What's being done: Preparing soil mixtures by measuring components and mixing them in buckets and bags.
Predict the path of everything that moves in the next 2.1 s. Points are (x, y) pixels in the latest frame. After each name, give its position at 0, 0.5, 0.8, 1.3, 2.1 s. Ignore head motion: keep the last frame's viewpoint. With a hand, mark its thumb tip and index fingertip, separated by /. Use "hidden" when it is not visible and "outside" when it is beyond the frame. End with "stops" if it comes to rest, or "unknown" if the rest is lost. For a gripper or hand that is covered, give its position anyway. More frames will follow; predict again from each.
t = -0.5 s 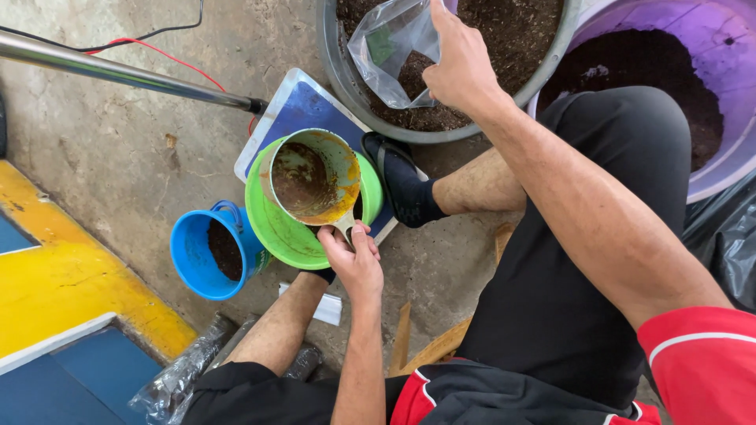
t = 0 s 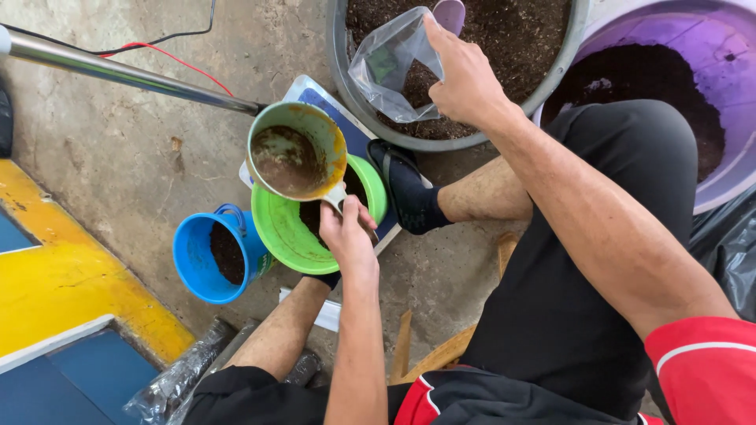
stained pale green dipper: (298, 152) (275, 67) (320, 49) (313, 34) (326, 30)
left hand: (352, 194)/(346, 184) (368, 79)/(349, 99) (360, 94)/(349, 97) (357, 85)/(350, 87) (355, 83)/(341, 85)
right hand: (444, 80)/(432, 5) (442, 91)/(416, 20) (448, 75)/(429, 16) (460, 43)/(436, 16) (462, 42)/(430, 10)

